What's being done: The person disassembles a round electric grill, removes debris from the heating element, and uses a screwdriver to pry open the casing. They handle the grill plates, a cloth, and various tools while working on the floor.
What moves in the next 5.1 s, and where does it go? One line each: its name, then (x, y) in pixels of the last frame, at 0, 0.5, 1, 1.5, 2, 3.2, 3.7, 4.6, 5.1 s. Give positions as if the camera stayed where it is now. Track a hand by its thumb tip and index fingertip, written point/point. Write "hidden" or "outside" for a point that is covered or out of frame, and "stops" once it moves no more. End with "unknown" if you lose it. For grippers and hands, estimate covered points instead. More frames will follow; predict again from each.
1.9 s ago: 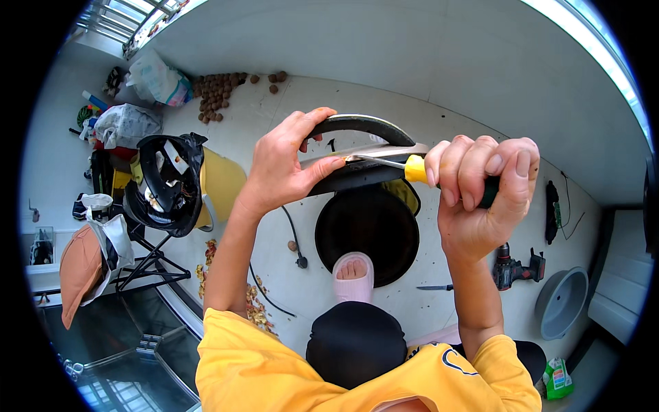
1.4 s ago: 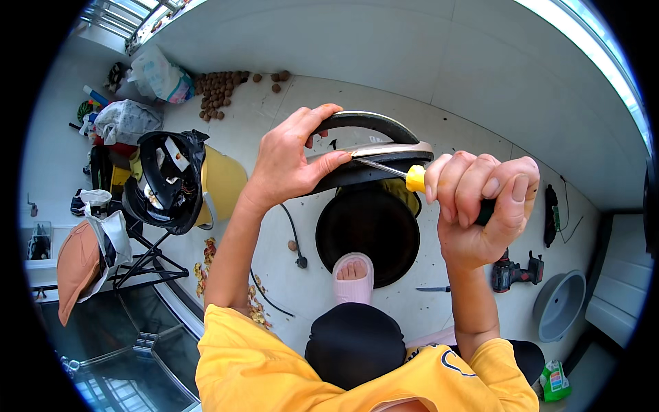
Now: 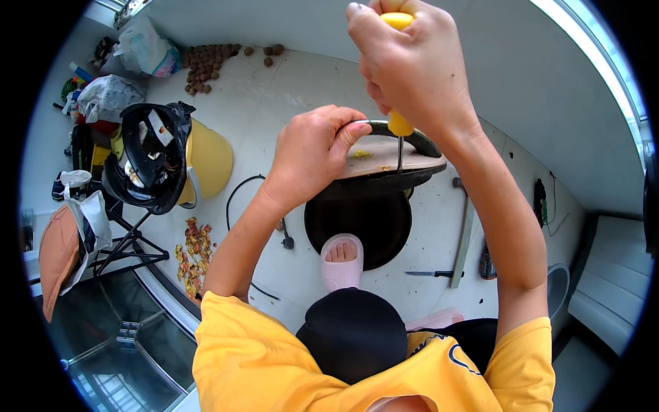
round black electric grill lid with handle: (375, 173) (352, 165) (354, 155) (351, 144) (352, 143) (357, 141) (344, 120) (348, 144) (418, 123)
yellow and dark green screwdriver: (399, 122) (478, 134) (474, 156) (463, 135) (470, 214) (469, 108) (464, 91) (369, 36) (323, 124)
left hand: (361, 127)/(357, 121) (318, 112)/(321, 112) (322, 103)/(322, 104) (325, 85)/(323, 91) (346, 78)/(341, 85) (332, 80)/(328, 89) (323, 56)/(316, 78) (340, 77)/(333, 78) (352, 94)/(347, 84)
right hand: (352, 5)/(366, 41) (489, 13)/(490, 64) (569, 143)/(545, 154) (558, 125)/(536, 136) (430, 166)/(441, 181) (553, 70)/(536, 94) (542, 62)/(529, 78) (336, 18)/(351, 37) (321, 106)/(339, 103)

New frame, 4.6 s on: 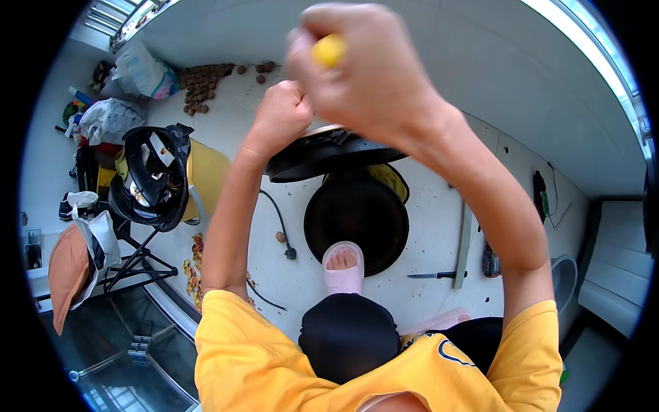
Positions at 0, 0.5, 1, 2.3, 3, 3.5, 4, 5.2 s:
round black electric grill lid with handle: (335, 153) (399, 127) (356, 155) (341, 150) (344, 130) (347, 128) (337, 141) (329, 124)
yellow and dark green screwdriver: (328, 53) (301, 139) (425, 86) (377, 71) (407, 26) (388, 48) (433, 87) (450, 114)
left hand: (321, 91)/(316, 92) (332, 106)/(328, 97) (344, 100)/(339, 102) (339, 86)/(335, 86) (330, 63)/(321, 78) (334, 63)/(326, 67) (306, 88)/(303, 102) (303, 58)/(303, 78)
right hand: (294, 41)/(313, 56) (298, 122)/(314, 118) (414, 4)/(416, 24) (344, 56)/(360, 66) (382, 3)/(394, 23) outside/(366, 7) (412, 37)/(413, 50) (506, 79)/(499, 99)

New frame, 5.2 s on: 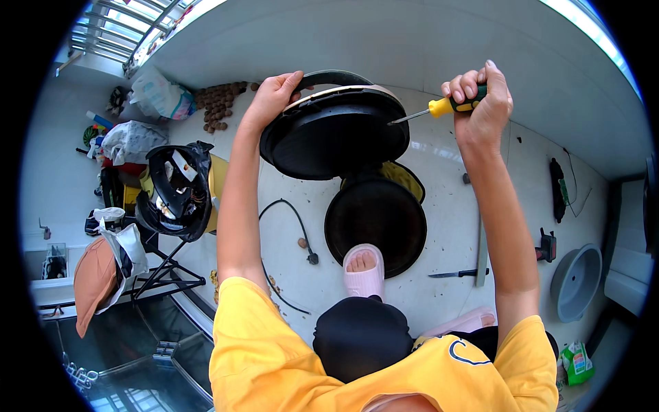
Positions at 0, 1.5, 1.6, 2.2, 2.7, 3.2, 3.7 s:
yellow and dark green screwdriver: (440, 107) (329, 86) (340, 87) (347, 56) (452, 117) (454, 177) (424, 191)
left hand: (302, 72)/(306, 91) (312, 62)/(316, 80) (312, 63)/(317, 80) (312, 61)/(315, 76) (309, 60)/(313, 72) (294, 61)/(301, 74) (292, 62)/(298, 75)
right hand: (489, 63)/(485, 84) (383, 38)/(369, 65) (379, 44)/(373, 67) (378, 30)/(381, 48) (504, 79)/(494, 100) (465, 151)/(459, 158) (431, 179)/(433, 179)

